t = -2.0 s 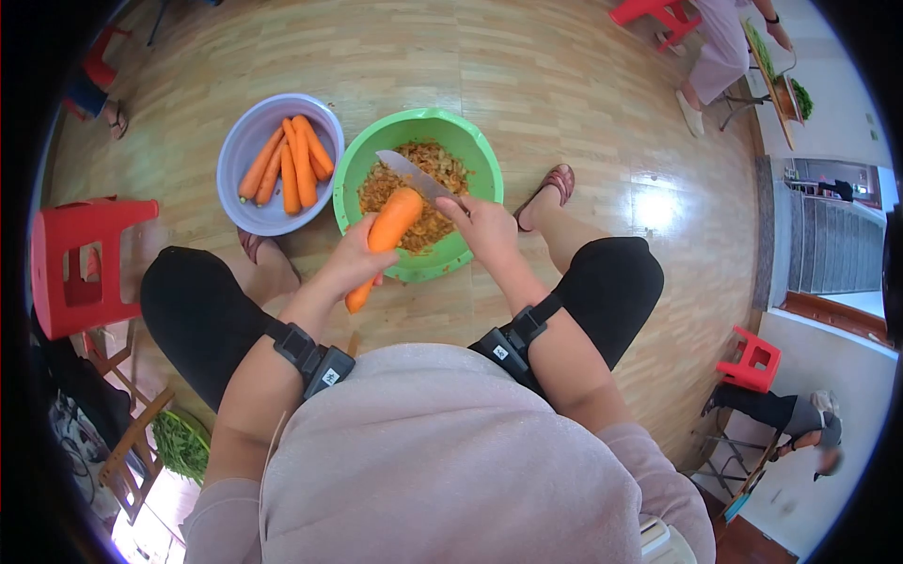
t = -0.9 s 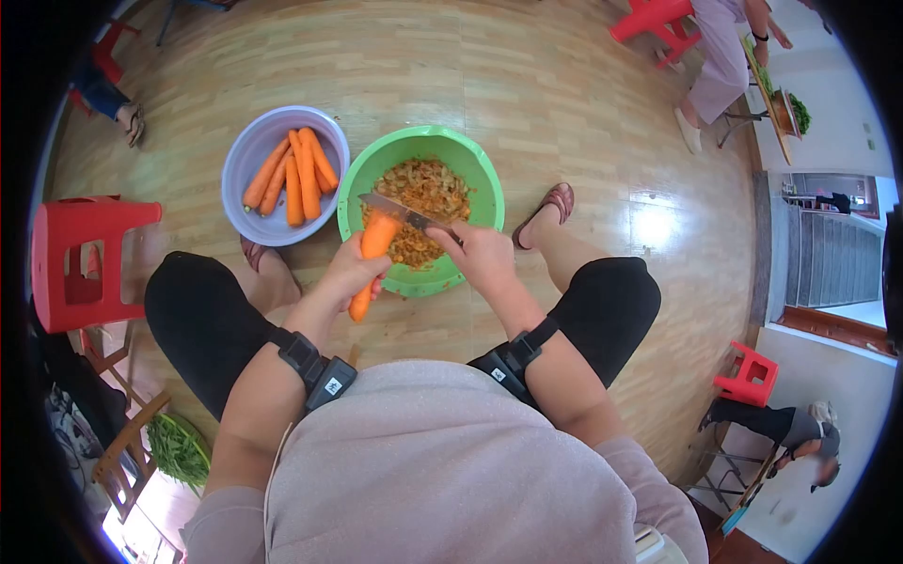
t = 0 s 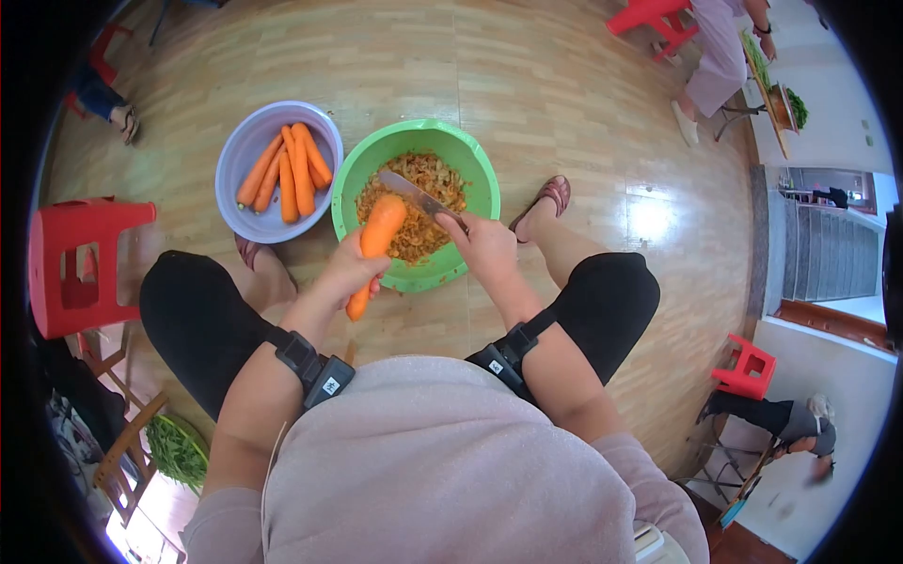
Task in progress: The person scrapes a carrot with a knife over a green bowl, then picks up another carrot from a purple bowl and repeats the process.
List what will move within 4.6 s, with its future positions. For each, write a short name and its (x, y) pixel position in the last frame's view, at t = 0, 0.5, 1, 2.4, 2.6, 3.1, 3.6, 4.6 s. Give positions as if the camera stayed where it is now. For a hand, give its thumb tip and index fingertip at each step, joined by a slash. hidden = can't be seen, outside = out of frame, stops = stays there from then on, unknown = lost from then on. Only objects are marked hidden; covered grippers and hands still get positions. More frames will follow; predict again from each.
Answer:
kitchen knife: (426, 202) (423, 204) (425, 201) (423, 214) (399, 226) (396, 223) (399, 221) (406, 211)
left hand: (390, 261)/(385, 238) (386, 267)/(379, 243) (386, 267)/(379, 239) (379, 272)/(371, 256) stops
right hand: (440, 221)/(462, 234) (438, 224)/(459, 232) (439, 220)/(462, 232) (434, 229)/(457, 239) (418, 237)/(442, 243) (415, 238)/(436, 242) (417, 236)/(437, 242) (421, 229)/(444, 239)

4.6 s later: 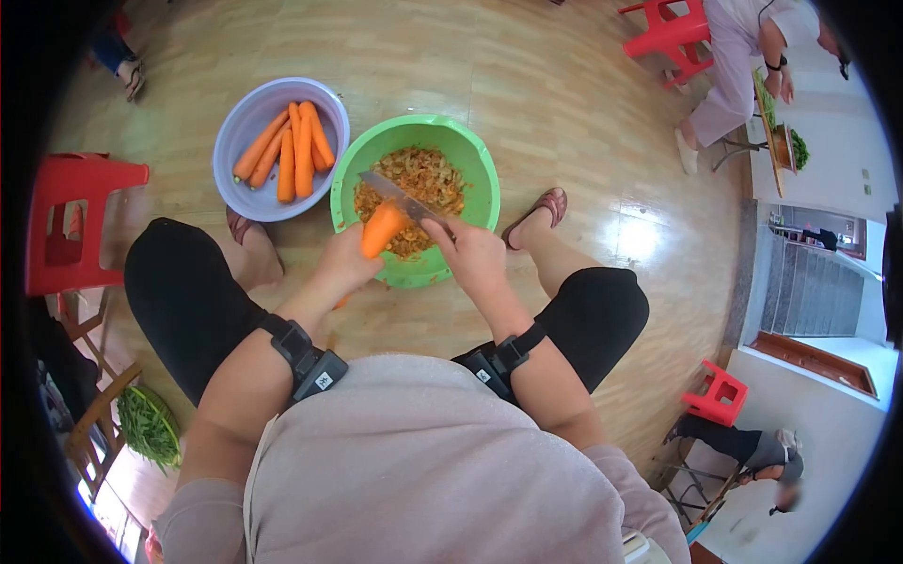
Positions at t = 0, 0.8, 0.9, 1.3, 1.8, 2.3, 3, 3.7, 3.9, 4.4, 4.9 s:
kitchen knife: (412, 206) (433, 199) (436, 193) (434, 198) (394, 231) (406, 212) (420, 208) (423, 207) (397, 222) (390, 230) (402, 217)
left hand: (376, 259)/(366, 243) (386, 259)/(386, 236) (388, 258)/(387, 234) (384, 258)/(381, 237) (398, 247)/(389, 225) (390, 259)/(385, 246) (388, 265)/(381, 254) (387, 265)/(380, 252) (383, 261)/(374, 246) stops
right hand: (426, 226)/(446, 239) (447, 215)/(455, 233) (450, 212)/(458, 231) (444, 214)/(457, 232) (414, 240)/(432, 244) (424, 231)/(444, 241) (430, 228)/(451, 239) (436, 225)/(456, 239) (419, 233)/(440, 243) (410, 242)/(433, 249) (422, 232)/(439, 239)

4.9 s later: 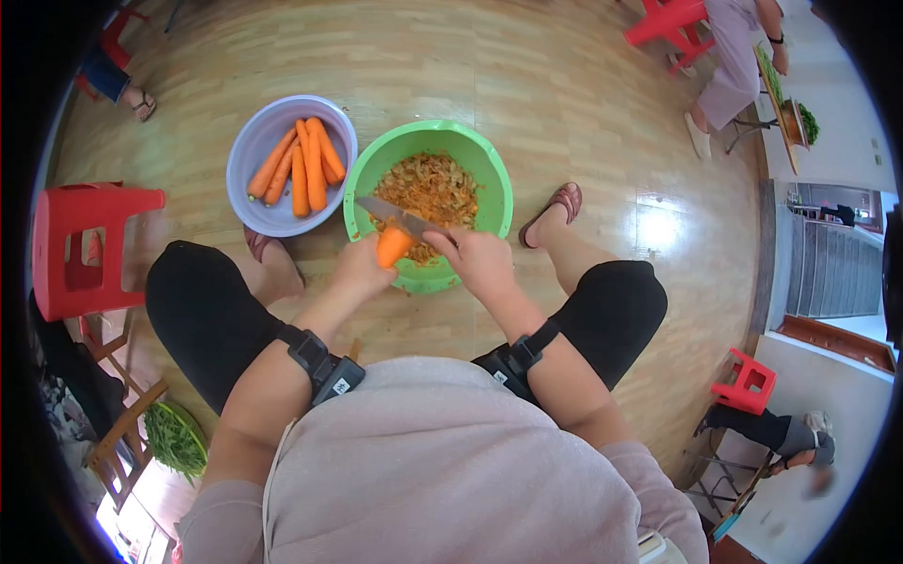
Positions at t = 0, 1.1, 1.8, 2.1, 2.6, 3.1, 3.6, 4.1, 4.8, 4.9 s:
kitchen knife: (412, 224) (422, 217) (439, 201) (434, 200) (430, 206) (428, 207) (424, 213) (416, 222) (420, 221) (406, 233)
left hand: (390, 268)/(382, 252) (387, 263)/(379, 246) (401, 272)/(401, 253) (399, 269)/(399, 251) (396, 271)/(398, 248) (399, 273)/(401, 254) (398, 266)/(393, 249) (394, 269)/(389, 250) (417, 260)/(409, 241) (416, 264)/(409, 246)
right hand: (432, 237)/(450, 242) (434, 233)/(457, 244) (449, 222)/(461, 229) (451, 218)/(465, 231) (447, 223)/(461, 235) (444, 225)/(462, 238) (441, 226)/(459, 239) (435, 238)/(448, 237) (439, 237)/(455, 240) (428, 247)/(449, 249)

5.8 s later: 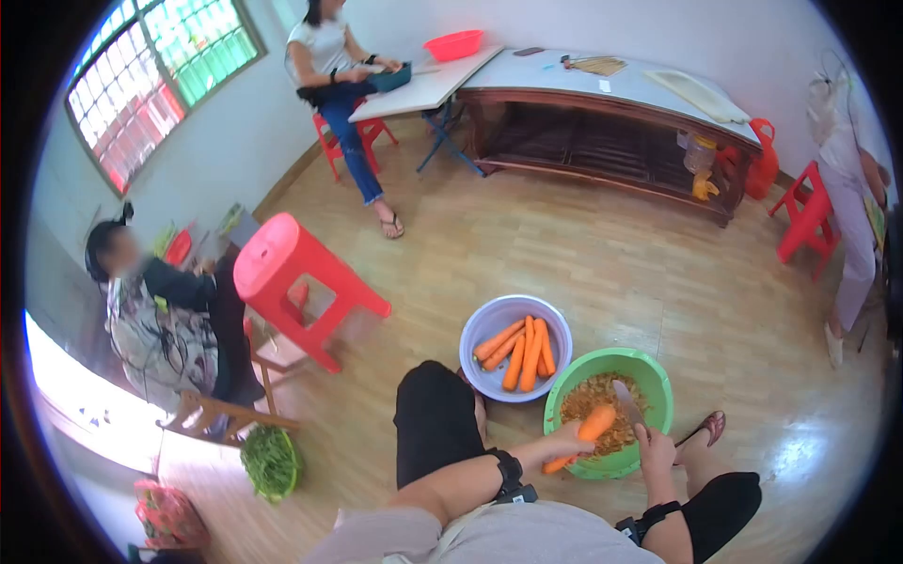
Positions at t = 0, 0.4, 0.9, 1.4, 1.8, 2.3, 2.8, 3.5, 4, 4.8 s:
large orange carrot: (581, 437) (590, 435) (589, 429) (584, 407) (584, 418) (582, 421) (583, 426) (574, 428) (584, 438) (587, 434)
kitchen knife: (632, 412) (627, 438) (638, 419) (649, 420) (633, 420) (629, 409) (627, 407) (610, 411) (626, 404) (615, 413)
left hand: (594, 449)/(592, 442) (602, 446)/(596, 440) (602, 439)/(599, 432) (605, 414)/(599, 410) (599, 428)/(592, 423) (596, 433)/(589, 428) (602, 427)/(596, 429) (592, 435)/(589, 423) (595, 450)/(593, 438) (600, 442)/(594, 437)
right hand: (637, 428)/(645, 438) (627, 443)/(634, 455) (636, 432)/(634, 443) (642, 426)/(642, 429) (627, 434)/(627, 434) (623, 425)/(622, 427) (620, 424)/(620, 427) (622, 423)/(626, 432) (633, 419)/(642, 428) (629, 426)/(637, 432)

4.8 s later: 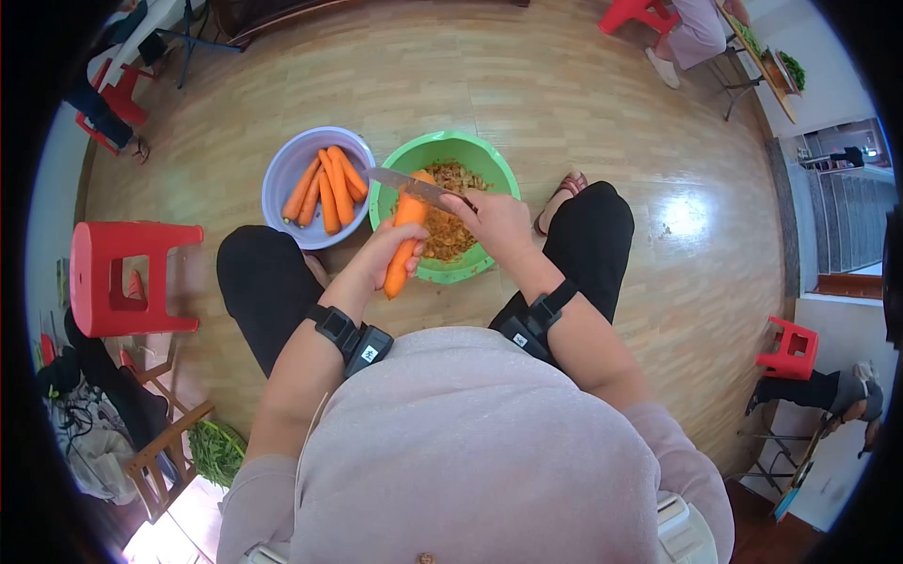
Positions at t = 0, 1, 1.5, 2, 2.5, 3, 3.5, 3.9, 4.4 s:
kitchen knife: (425, 192) (449, 181) (440, 172) (447, 173) (440, 181) (437, 181) (420, 198) (419, 211) (445, 185)
right hand: (448, 198)/(467, 205) (459, 191)/(479, 198) (458, 187)/(479, 199) (461, 185)/(474, 200) (449, 198)/(469, 201) (448, 198)/(469, 201) (435, 212)/(458, 212) (436, 217)/(460, 220) (462, 194)/(487, 207)

